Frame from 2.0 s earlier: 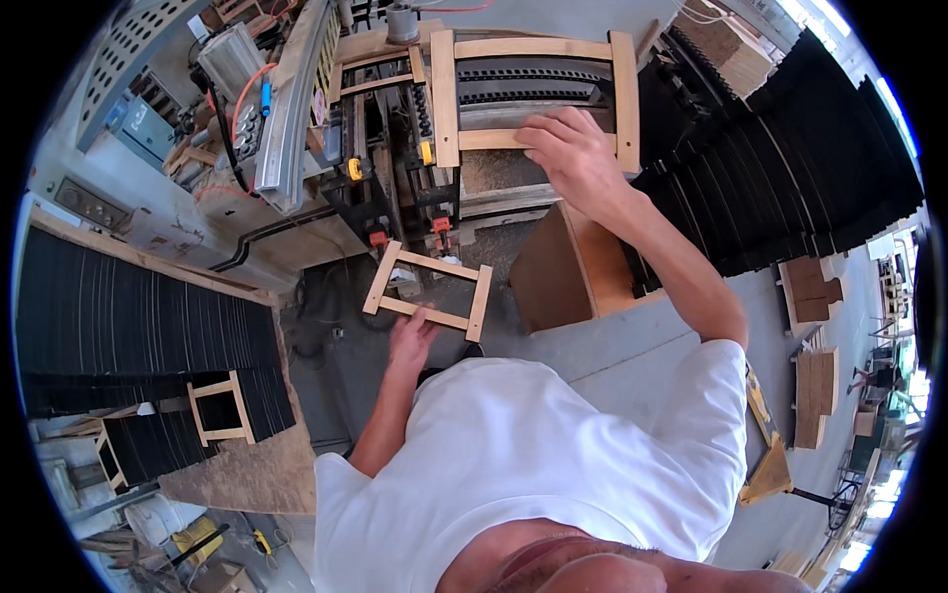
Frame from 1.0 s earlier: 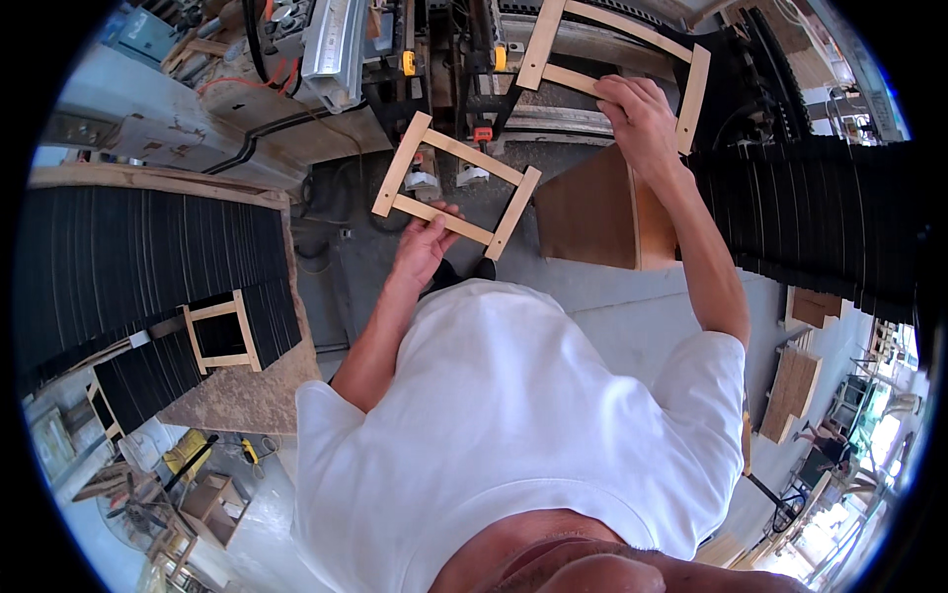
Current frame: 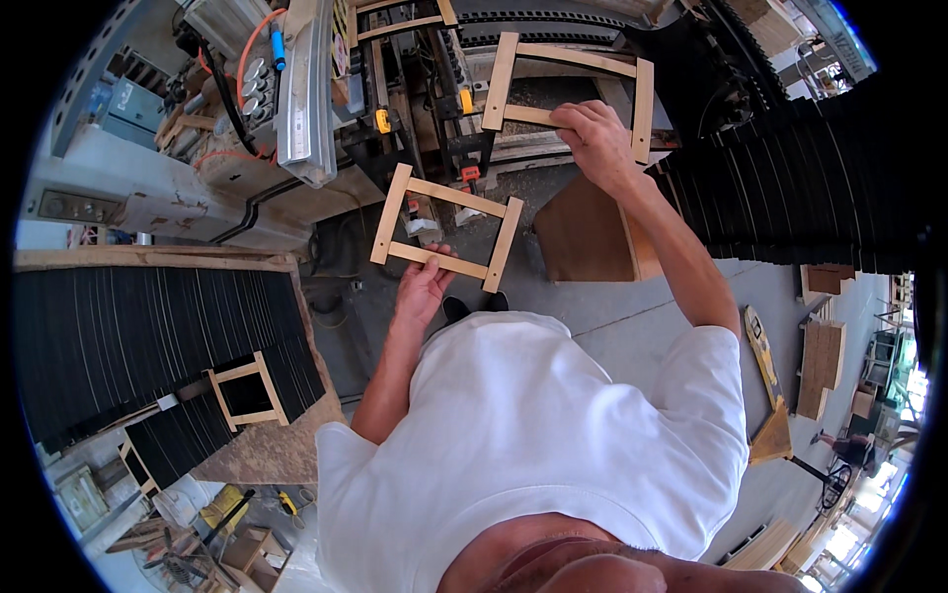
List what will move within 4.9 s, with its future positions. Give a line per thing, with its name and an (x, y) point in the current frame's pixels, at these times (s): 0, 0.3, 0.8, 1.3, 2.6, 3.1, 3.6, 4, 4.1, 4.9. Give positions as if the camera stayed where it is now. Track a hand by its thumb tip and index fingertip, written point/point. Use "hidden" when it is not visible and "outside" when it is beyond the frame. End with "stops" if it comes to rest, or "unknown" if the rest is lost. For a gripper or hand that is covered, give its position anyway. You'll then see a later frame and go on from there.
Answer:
light wooden frame with two crossbars: (572, 92) (566, 89) (484, 47) (422, 22) (396, 16) stops
light wooden frame with two crossbars: (447, 228) (446, 229) (404, 247) (390, 249) (402, 246) (401, 228) (404, 233) stops
left hand: (432, 258)/(436, 246) (432, 260)/(435, 247) (398, 277)/(398, 266) (393, 280)/(389, 270) (410, 273)/(405, 267) (408, 257)/(404, 250) stops
right hand: (564, 132)/(558, 117) (559, 129)/(553, 115) (480, 75)/(473, 64) (419, 43)/(411, 35) (397, 27)/(387, 27) stops

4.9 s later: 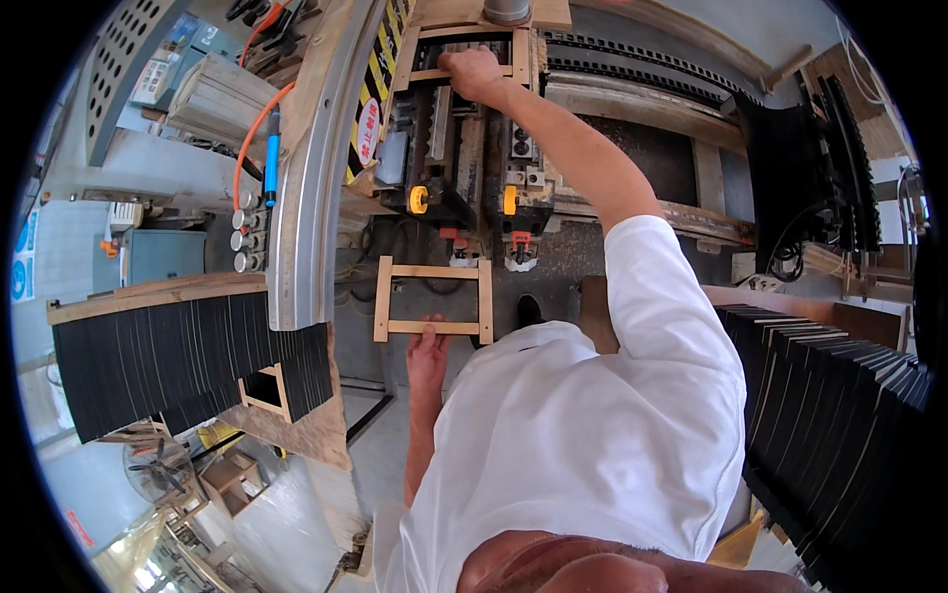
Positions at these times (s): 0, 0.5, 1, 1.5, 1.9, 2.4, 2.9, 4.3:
light wooden frame with two crossbars: (462, 55) (464, 56) (501, 83) (522, 109) (542, 144) (539, 145) (507, 143) (493, 168)
light wooden frame with two crossbars: (434, 299) (434, 300) (440, 295) (441, 298) (453, 293) (459, 292) (453, 292) (443, 301)
left hand: (430, 329)/(429, 318) (428, 330)/(428, 319) (433, 325)/(434, 315) (433, 327)/(435, 317) (441, 321)/(444, 311) (450, 319)/(451, 309) (445, 320)/(446, 310) (435, 330)/(436, 318)
right hand: (459, 75)/(447, 70) (461, 78)/(450, 74) (499, 115)/(486, 104) (519, 148)/(508, 134) (535, 188)/(525, 171) (538, 187)/(524, 171) (516, 185)/(501, 172) (497, 210)/(483, 197)

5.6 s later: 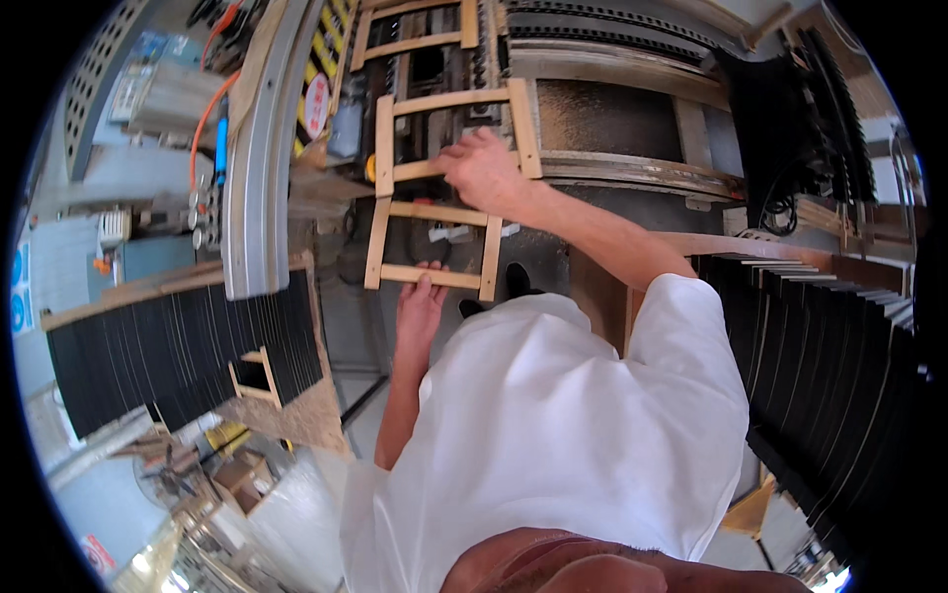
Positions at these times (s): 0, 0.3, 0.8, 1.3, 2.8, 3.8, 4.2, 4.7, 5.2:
light wooden frame with two crossbars: (455, 132) (458, 132) (485, 137) (496, 173) (480, 179) (463, 194) (415, 277) (417, 254) (414, 283)
light wooden frame with two crossbars: (434, 245) (431, 240) (426, 247) (422, 259) (413, 258) (411, 263) (399, 289) stops
left hand: (426, 276)/(428, 263) (424, 273)/(425, 260) (417, 279)/(419, 266) (409, 289)/(413, 275) (398, 287)/(402, 274) (398, 293)/(401, 280) (392, 318)/(390, 303) (397, 322)/(391, 306) (388, 311)/(386, 290)
right hand: (458, 182)/(443, 166) (467, 173)/(449, 161) (485, 179)/(472, 164) (491, 213)/(479, 198) (471, 220)/(459, 204) (457, 236)/(445, 223) (416, 316)/(403, 299) (420, 300)/(406, 287) (410, 316)/(399, 298)

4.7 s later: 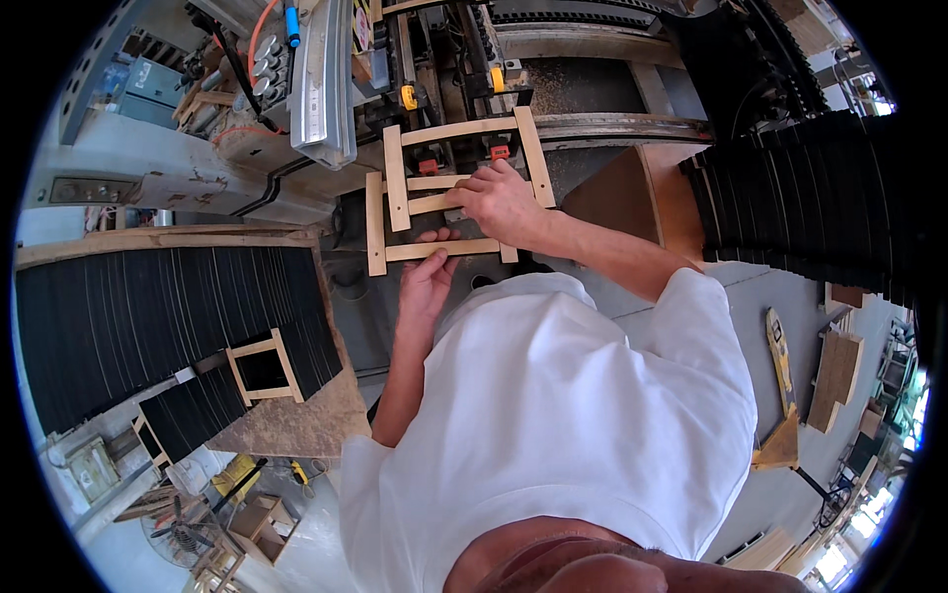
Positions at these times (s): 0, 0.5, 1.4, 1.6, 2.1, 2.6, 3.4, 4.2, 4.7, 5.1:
light wooden frame with two crossbars: (465, 163) (463, 195) (447, 221) (451, 222) (476, 237) (510, 242) (537, 231) (497, 28) outside outside
light wooden frame with two crossbars: (438, 216) (436, 217) (433, 247) (437, 246) (456, 243) (491, 236) (510, 226) (448, 199) (454, 157) (469, 81)
light wooden frame with two crossbars: (415, 3) (415, 3) outside outside outside hidden hidden hidden hidden hidden
left hand: (442, 252)/(434, 234) (432, 238)/(426, 218) (431, 260)/(419, 249) (435, 255)/(426, 245) (454, 246)/(452, 234) (486, 237)/(485, 221) (510, 237)/(511, 220) (452, 230)/(449, 206) (465, 195)/(452, 169) (476, 118)/(464, 97)
right hand: (471, 213)/(456, 199) (463, 232)/(447, 216) (439, 10)/(432, 2) (460, 20)/(458, 14) (709, 49)/(708, 26) unknown

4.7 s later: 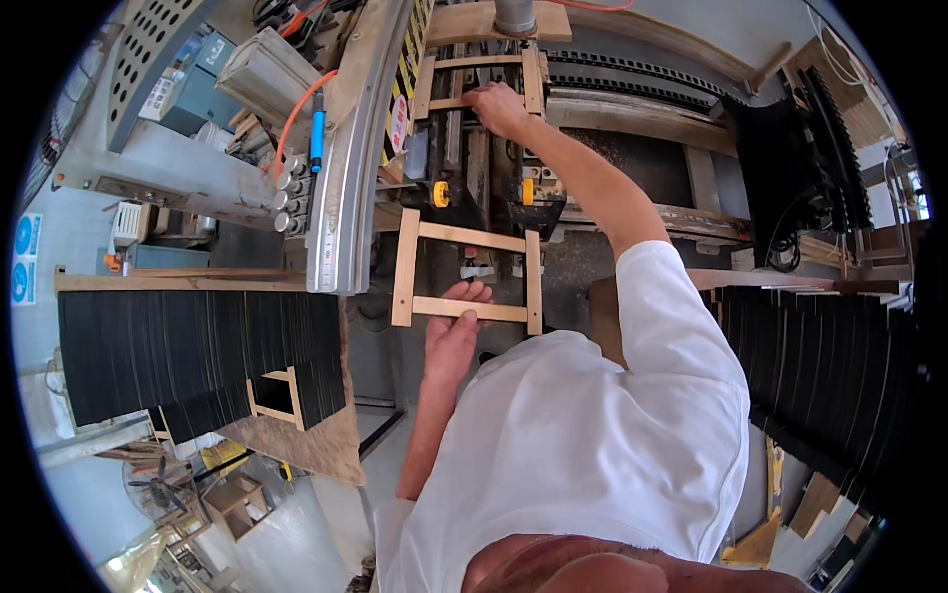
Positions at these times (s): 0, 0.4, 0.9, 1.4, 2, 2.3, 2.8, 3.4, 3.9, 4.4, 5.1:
light wooden frame with two crossbars: (470, 273) (495, 202) (498, 98) (473, 80) (473, 67) stops
left hand: (472, 313)/(467, 284) (496, 240)/(491, 211) (489, 174)/(494, 165) (432, 295)/(446, 287) (436, 306)/(443, 299) (439, 308)/(446, 301) (451, 313)/(457, 312) (454, 302)/(456, 302) (460, 309)/(460, 308) (464, 292)/(463, 291) (456, 314)/(457, 313)
right hand: (478, 111)/(468, 102) (518, 227)/(520, 212) (523, 135)/(511, 124) (494, 106)/(484, 95) (477, 87)/(468, 73) (475, 85)/(471, 80) (469, 87)/(465, 79) (469, 90)/(461, 77) (476, 87)/(467, 79) (472, 86)/(464, 72) (536, 100)/(547, 99)

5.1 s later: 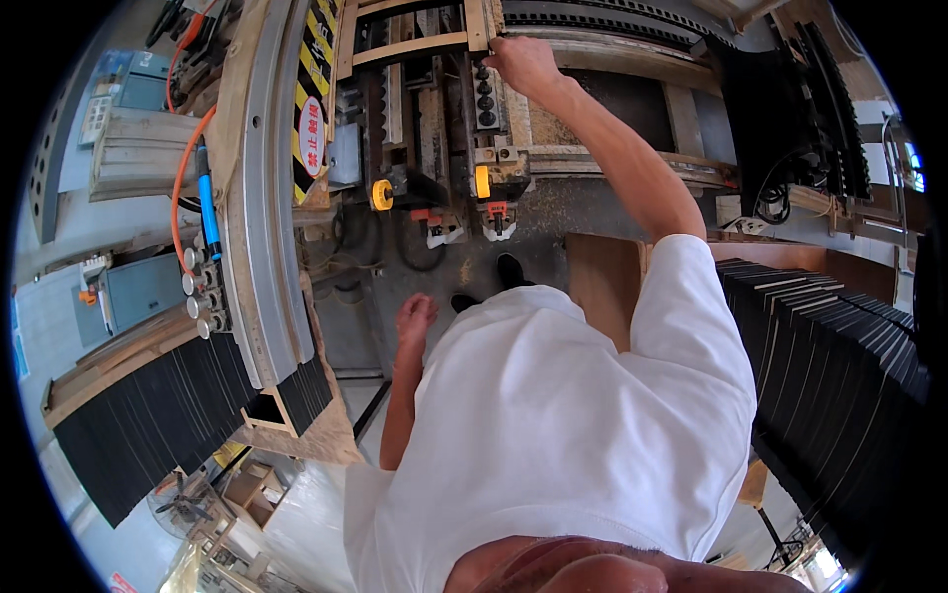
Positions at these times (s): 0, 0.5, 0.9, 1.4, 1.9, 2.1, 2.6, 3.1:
left hand: (425, 298)/(426, 294) (436, 288)/(435, 284) (433, 317)/(435, 316) (435, 321)/(439, 320) (441, 315)/(446, 316) (434, 304)/(438, 303) (429, 316)/(431, 314) (429, 321)/(432, 319)
right hand: (488, 60)/(502, 56) (484, 60)/(494, 51) (495, 48)/(494, 41) (424, 44)/(414, 31) (419, 50)/(415, 43) (424, 49)/(428, 41) (421, 47)/(413, 41) (416, 47)/(412, 38)

